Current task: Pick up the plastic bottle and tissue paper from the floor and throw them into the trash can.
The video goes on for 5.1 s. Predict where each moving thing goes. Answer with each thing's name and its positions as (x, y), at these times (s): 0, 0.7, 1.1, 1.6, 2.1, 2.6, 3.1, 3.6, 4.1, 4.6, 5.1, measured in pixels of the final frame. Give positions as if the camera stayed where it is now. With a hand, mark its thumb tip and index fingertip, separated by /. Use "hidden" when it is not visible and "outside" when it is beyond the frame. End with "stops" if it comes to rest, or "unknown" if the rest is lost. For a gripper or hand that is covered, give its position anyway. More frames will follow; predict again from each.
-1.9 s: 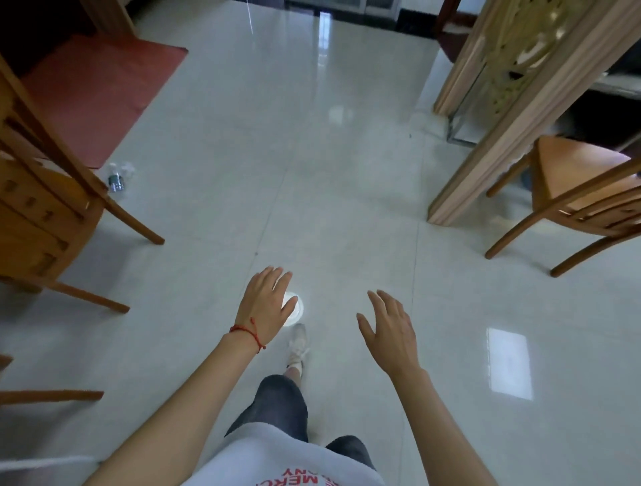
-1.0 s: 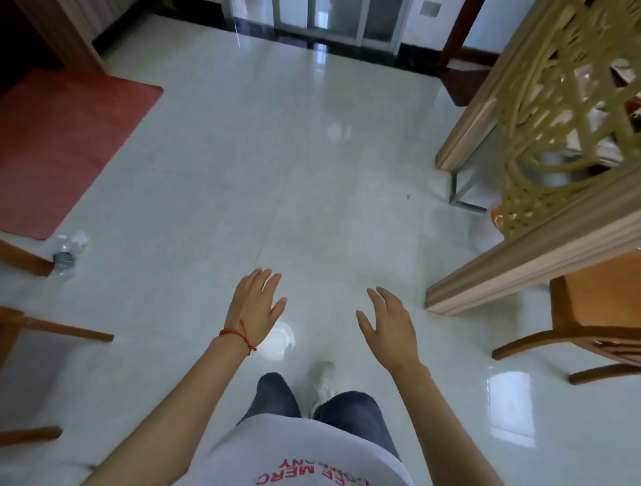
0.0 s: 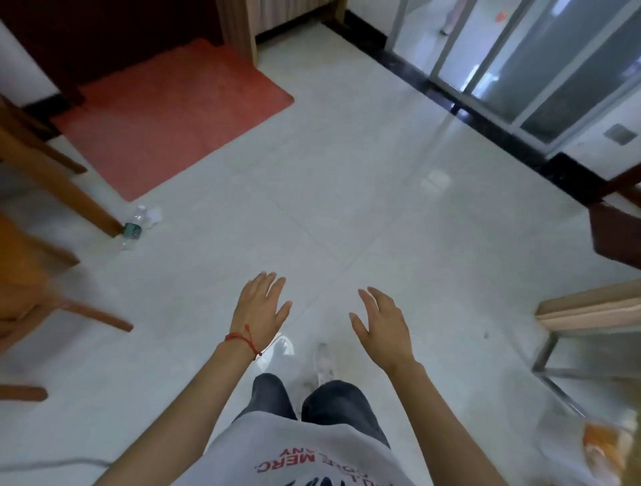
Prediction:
crumpled white tissue: (153, 216) (153, 216) (153, 216) (153, 216) (153, 216) (153, 216) (153, 216) (153, 216) (153, 216) (156, 221) (155, 197)
left hand: (287, 298)/(280, 274) (171, 222)/(152, 214) (123, 181)/(105, 175) (69, 139)/(56, 136) (80, 138)/(66, 136) (113, 175)/(102, 172) (130, 208)/(121, 206) (142, 225)/(128, 225) (138, 225)/(137, 228) (135, 226)/(135, 228) (136, 214)/(138, 217)
right hand: (353, 312)/(361, 290) (234, 188)/(231, 173) (184, 155)/(182, 143) (123, 114)/(127, 106) (125, 117)/(126, 112) (145, 156)/(146, 151) (155, 193)/(153, 187) (161, 210)/(158, 205) (152, 221)/(150, 211) (159, 217)/(155, 216) (154, 199)/(156, 201)

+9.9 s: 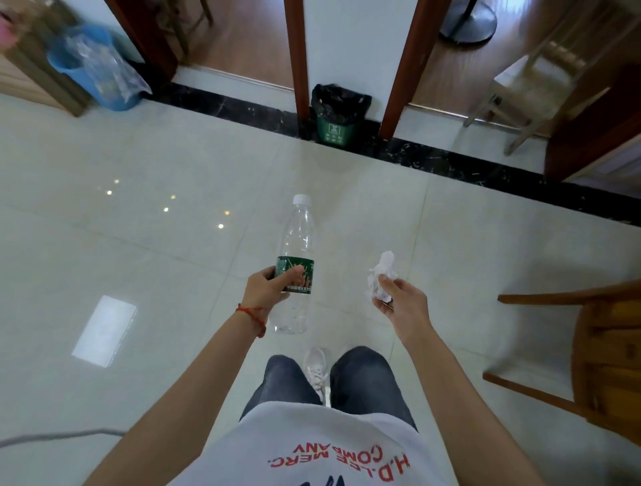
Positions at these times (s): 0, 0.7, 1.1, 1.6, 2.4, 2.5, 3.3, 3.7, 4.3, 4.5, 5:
clear plastic bottle with green label: (295, 266) (323, 114) (316, 64) (318, 50) (320, 96) (320, 98) (333, 103) (335, 94) (339, 100) stops
crumpled white tissue: (382, 277) (391, 135) (376, 91) (366, 71) (353, 109) (352, 107) (349, 111) stops
left hand: (300, 269)/(297, 271) (328, 98)/(327, 103) (320, 45)/(318, 52) (322, 32)/(322, 37) (323, 82)/(323, 87) (322, 85)/(322, 90) (334, 86)/(336, 97) (335, 81)/(335, 99) (335, 89)/(329, 84) (332, 78)/(327, 71) (328, 40)/(320, 33)
right hand: (379, 277)/(378, 279) (390, 109)/(389, 113) (371, 56)/(371, 57) (363, 38)/(361, 41) (348, 90)/(349, 91) (347, 90)/(348, 90) (361, 102)/(364, 100) (365, 102)/(367, 102) (360, 94)/(363, 92) (359, 84)/(363, 82) (361, 46)/(366, 43)

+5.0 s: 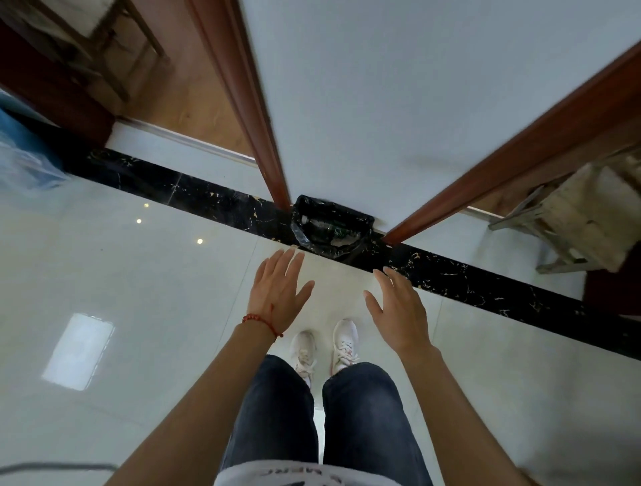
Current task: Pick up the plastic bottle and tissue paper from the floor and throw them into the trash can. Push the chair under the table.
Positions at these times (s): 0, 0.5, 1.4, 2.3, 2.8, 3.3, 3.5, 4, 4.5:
left hand: (310, 278)/(298, 251) (341, 322)/(336, 282) outside outside outside outside outside outside outside
right hand: (367, 290)/(375, 268) (411, 353)/(426, 329) outside outside unknown

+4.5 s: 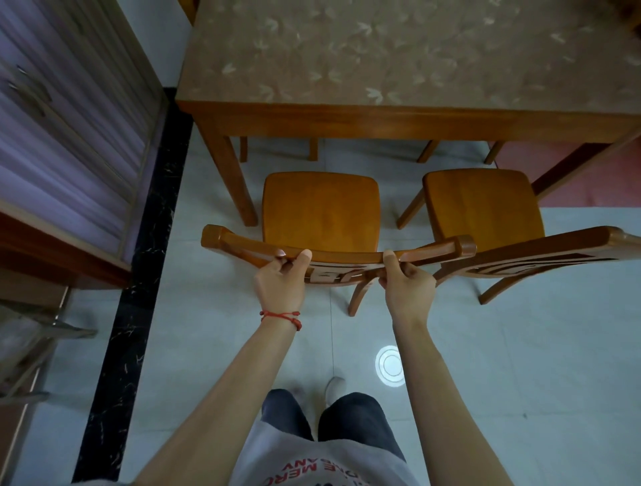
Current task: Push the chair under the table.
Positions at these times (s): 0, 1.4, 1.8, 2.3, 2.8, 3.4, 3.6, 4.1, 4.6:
wooden chair with slatted back: (324, 251) (335, 178) (333, 165) (338, 148) stops
left hand: (305, 247)/(304, 259) (328, 134)/(327, 147) (323, 112)/(323, 124) (329, 83)/(329, 96) (319, 93)/(321, 98) stops
right hand: (390, 250)/(380, 271) (391, 136)/(384, 151) (383, 115)/(377, 126) (387, 85)/(381, 105) (379, 90)/(373, 110) (380, 89)/(374, 113) (384, 89)/(379, 105) stops

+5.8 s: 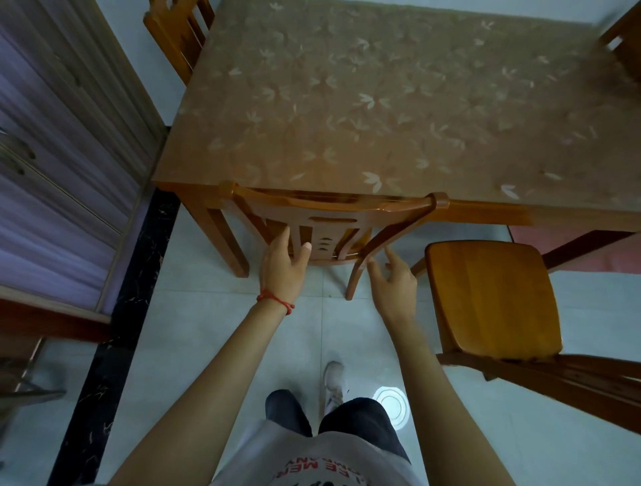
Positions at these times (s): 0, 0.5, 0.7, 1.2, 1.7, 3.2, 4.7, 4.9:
wooden chair with slatted back: (506, 323) (506, 323) (506, 323) (506, 323) (506, 323) (506, 323) (519, 330) (515, 330)
left hand: (307, 241)/(289, 224) (373, 316)/(357, 272) (432, 359)/(422, 308) outside outside outside outside outside
right hand: (368, 257)/(380, 248) (430, 340)/(459, 316) (501, 392)/(535, 366) outside outside outside outside outside

